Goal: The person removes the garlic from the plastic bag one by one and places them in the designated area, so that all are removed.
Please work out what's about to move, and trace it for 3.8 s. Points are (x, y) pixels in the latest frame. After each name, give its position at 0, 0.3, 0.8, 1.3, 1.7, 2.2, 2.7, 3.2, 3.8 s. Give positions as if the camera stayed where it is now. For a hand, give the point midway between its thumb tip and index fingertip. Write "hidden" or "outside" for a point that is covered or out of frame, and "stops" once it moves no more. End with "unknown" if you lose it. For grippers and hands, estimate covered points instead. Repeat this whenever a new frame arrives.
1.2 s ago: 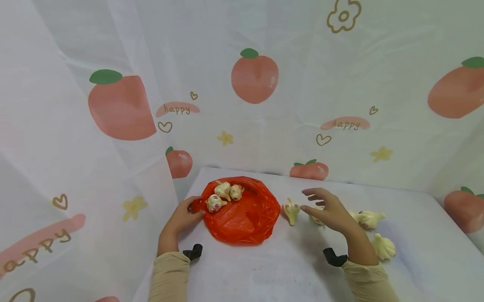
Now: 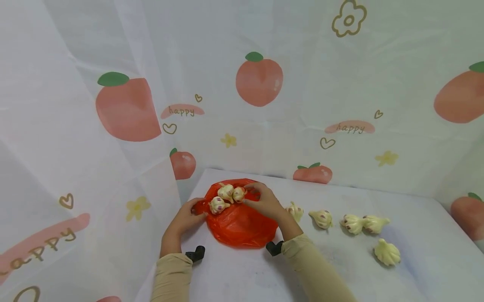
white garlic bulb: (239, 195) (238, 195) (237, 194) (236, 198) (237, 199) (245, 197) (274, 202) (307, 215) (339, 229)
right hand: (241, 196) (236, 194) (233, 193) (232, 200) (234, 201) (244, 200) (274, 204) (308, 219) (341, 233)

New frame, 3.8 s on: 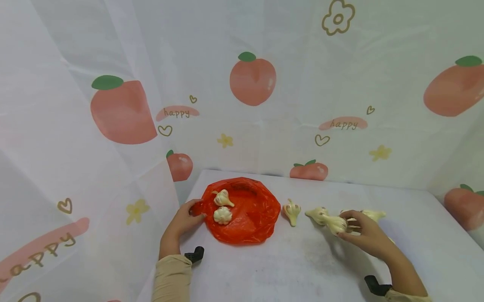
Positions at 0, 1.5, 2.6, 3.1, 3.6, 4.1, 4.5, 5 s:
white garlic bulb: (336, 224) (342, 234) hidden (344, 234) stops
right hand: (337, 228) (344, 234) (295, 210) (262, 207) (231, 211) (220, 212) (219, 217) (220, 219)

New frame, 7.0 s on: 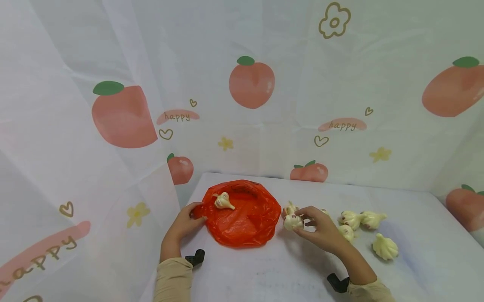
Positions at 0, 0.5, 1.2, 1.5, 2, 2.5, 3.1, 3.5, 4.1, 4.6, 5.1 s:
white garlic bulb: (293, 221) (305, 229) (308, 231) stops
white garlic bulb: (223, 201) (223, 201) (223, 201) (223, 201) (223, 201) (223, 201) (223, 201) (222, 200) (221, 202) (228, 196) (255, 202)
right hand: (292, 224) (304, 231) (307, 231) (303, 226) (284, 216) (255, 208) (231, 204) (220, 200) (214, 203) (220, 198) (247, 205)

